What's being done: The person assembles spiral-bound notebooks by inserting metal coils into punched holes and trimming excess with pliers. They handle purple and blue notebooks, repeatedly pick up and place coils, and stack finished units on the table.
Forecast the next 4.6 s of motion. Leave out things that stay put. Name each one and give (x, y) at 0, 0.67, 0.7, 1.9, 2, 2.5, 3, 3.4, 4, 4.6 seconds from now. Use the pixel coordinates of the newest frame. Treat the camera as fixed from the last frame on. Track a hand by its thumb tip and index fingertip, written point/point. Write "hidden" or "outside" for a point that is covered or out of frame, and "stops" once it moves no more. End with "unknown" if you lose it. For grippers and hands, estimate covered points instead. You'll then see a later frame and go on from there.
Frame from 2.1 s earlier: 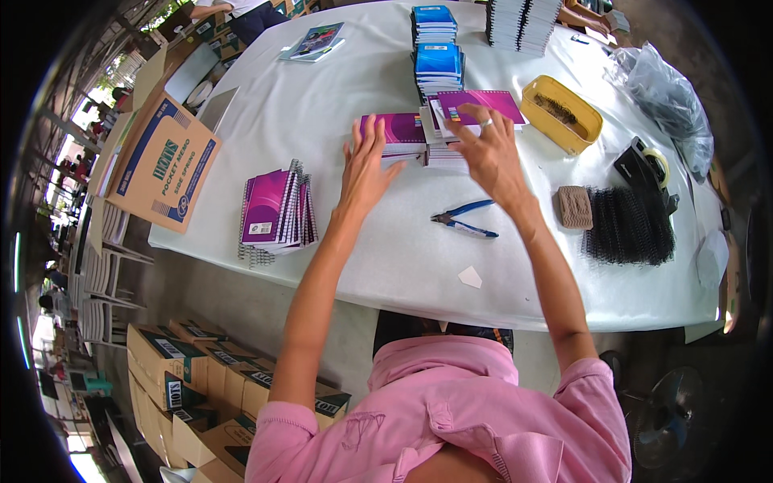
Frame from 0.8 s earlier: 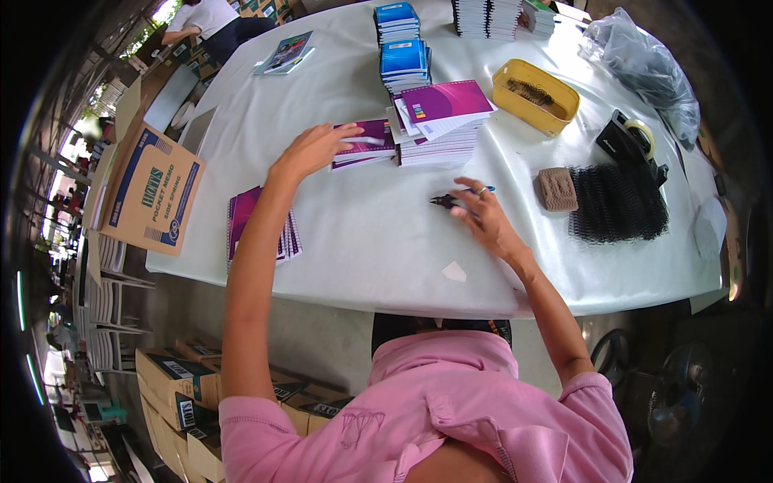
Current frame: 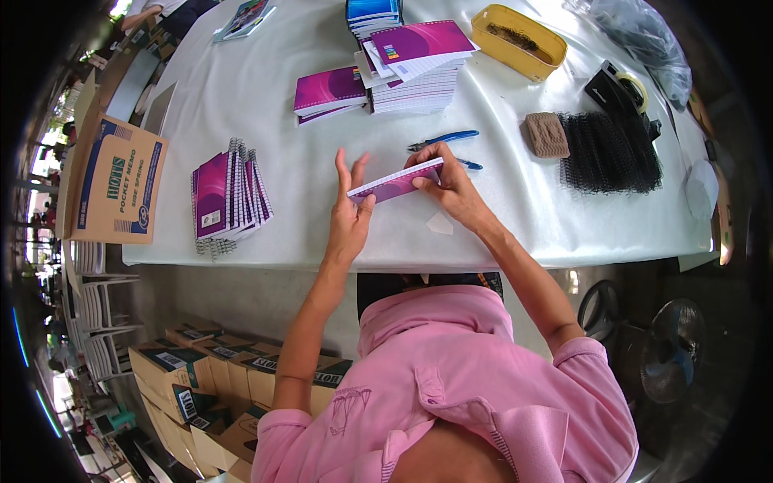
brown block: (546, 135) (520, 132) (516, 134) (528, 134) (528, 134) (528, 134) (528, 134) (501, 117) (452, 157) (434, 160)
purple notebook: (395, 182) (388, 184) (388, 184) (391, 184) (390, 184) (389, 185) (385, 190) (392, 206) (394, 193) (390, 184)
black spiral coil: hidden hidden hidden (455, 160) (454, 161) (452, 165) (451, 178) (472, 207) (476, 186) (461, 186)
left hand: (379, 194)/(338, 151) (411, 183)/(421, 142) (411, 183)/(420, 142) (422, 178)/(419, 136) (423, 177)/(420, 135) (422, 179)/(422, 134) (428, 196)/(430, 168) (440, 225)/(455, 184) (408, 202)/(409, 149) (407, 197)/(394, 155)
right hand: (412, 183)/(417, 165) (534, 133)/(532, 125) (540, 130)/(538, 122) (446, 170)/(437, 158) (446, 169)/(437, 159) (444, 174)/(442, 161) (475, 170)/(460, 151) (499, 150)/(486, 96) (459, 170)/(446, 165) (450, 159)/(436, 159)

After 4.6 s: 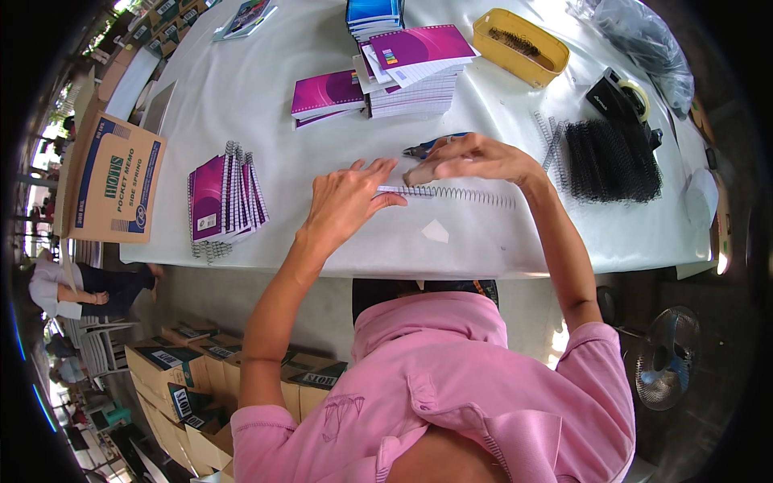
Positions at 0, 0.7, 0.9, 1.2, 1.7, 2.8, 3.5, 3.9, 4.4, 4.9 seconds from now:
blue-handled pliers: (426, 149) (426, 149) (426, 149) (426, 149) (426, 149) (380, 207) (435, 156) stops
brown block: (429, 170) (425, 149) (419, 152) (406, 157) (494, 111) (517, 142) stops
purple notebook: (385, 191) (394, 186) (395, 188) (396, 186) (402, 188) (344, 148) (191, 169) (205, 195) stops
black spiral coil: (457, 194) (437, 179) (427, 184) (413, 182) (409, 178) (354, 145) (186, 166) (226, 186) (217, 193) (217, 193)
left hand: (402, 204)/(390, 161) (397, 187)/(341, 119) (392, 186)/(337, 130) (385, 183)/(344, 133) (372, 175)/(364, 145) (336, 184)/(323, 140) (155, 182)/(153, 147) (195, 185)/(186, 162) (352, 179)/(319, 132) (363, 179)/(332, 137)
right hand: (446, 168)/(432, 166) (444, 149)/(427, 153) (432, 154)/(422, 156) (428, 149)/(413, 153) (472, 129)/(476, 112) (380, 196)/(385, 208) (216, 193)/(191, 168) (320, 112)/(299, 95) (334, 111)/(318, 92) (332, 113)/(319, 104)

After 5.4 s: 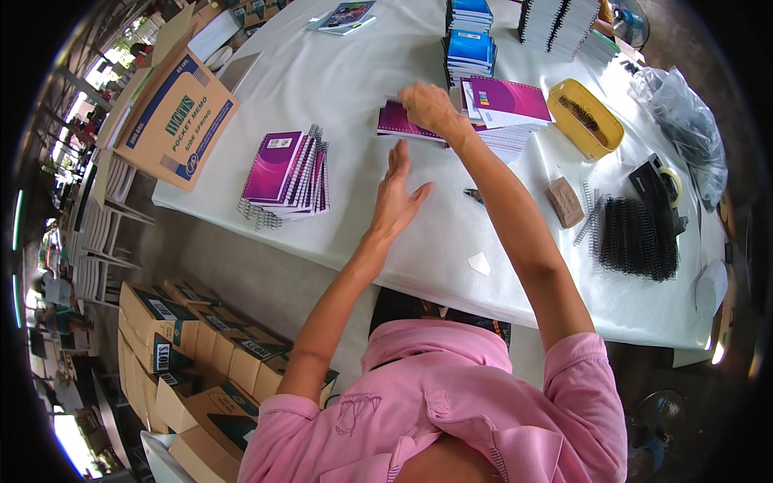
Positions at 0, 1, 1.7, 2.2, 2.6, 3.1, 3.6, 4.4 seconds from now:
brown block: (564, 202) (564, 202) (564, 202) (564, 202) (564, 202) (554, 205) (550, 217) (498, 222)
purple notebook: (417, 106) (457, 221) (448, 222) (448, 218) (448, 219) (449, 224) (438, 237) (432, 222)
black spiral coil: hidden (588, 201) (584, 187) (523, 217) (527, 218) (535, 212) (530, 257) (540, 245)
left hand: (429, 184)/(403, 139) (463, 221)/(438, 156) (474, 229)/(480, 188) (477, 225)/(482, 186) (478, 224)/(487, 187) (467, 236)/(483, 203) (460, 260)/(483, 227) (448, 241)/(452, 209)
right hand: (404, 107)/(406, 103) (453, 228)/(460, 218) (579, 185)/(569, 175) (497, 223)/(494, 219) (498, 219)/(499, 209) (557, 219)/(538, 187) (543, 246)/(552, 210) (510, 214)/(489, 214)

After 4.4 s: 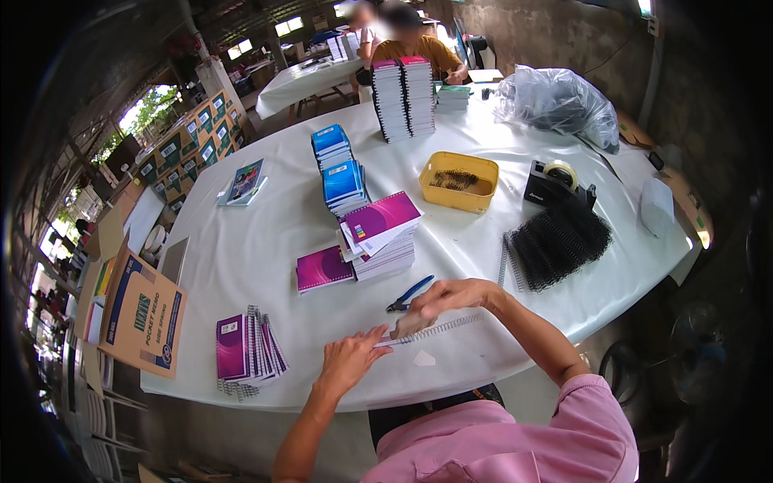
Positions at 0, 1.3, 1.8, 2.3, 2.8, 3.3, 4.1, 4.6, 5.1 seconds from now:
blue-handled pliers: (409, 296) (409, 296) (409, 296) (409, 296) (409, 296) (424, 282) (366, 334) (391, 299) (413, 296)
brown block: (413, 321) (402, 305) (398, 302) (388, 302) (460, 244) (471, 244) stops
purple notebook: (368, 344) (383, 330) (388, 327) (395, 325) (388, 325) (342, 308) (350, 309) (227, 318) (232, 345)
black spiral coil: (437, 328) (425, 320) (402, 316) (396, 318) (386, 310) (337, 308) (351, 303) (230, 316) (246, 338)
left hand: (390, 352)/(382, 325) (381, 329)/(356, 287) (382, 325)/(344, 294) (379, 324)/(350, 293) (371, 326)/(366, 302) (349, 323)/(328, 302) (354, 324)/(336, 299) (245, 338)/(223, 314) (259, 357)/(230, 328)
right hand: (421, 309)/(409, 316) (415, 303)/(403, 304) (415, 285)/(399, 296) (393, 300)/(391, 300) (443, 257)/(441, 249) (429, 294)/(429, 277) (370, 343)/(369, 325) (387, 305)/(389, 296) (344, 281)/(329, 272)

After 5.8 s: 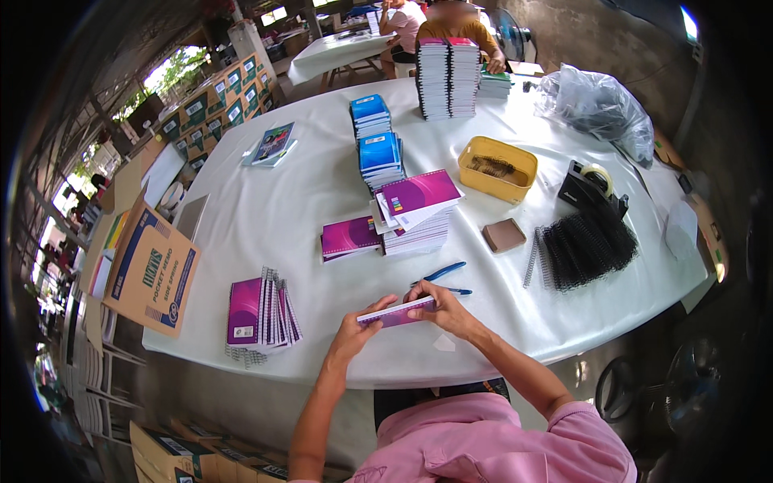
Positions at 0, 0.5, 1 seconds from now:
left hand: (386, 325)/(389, 298) (408, 318)/(414, 283) (409, 319)/(415, 286)
right hand: (406, 317)/(409, 303) (425, 313)/(421, 294) (537, 230)/(536, 231)

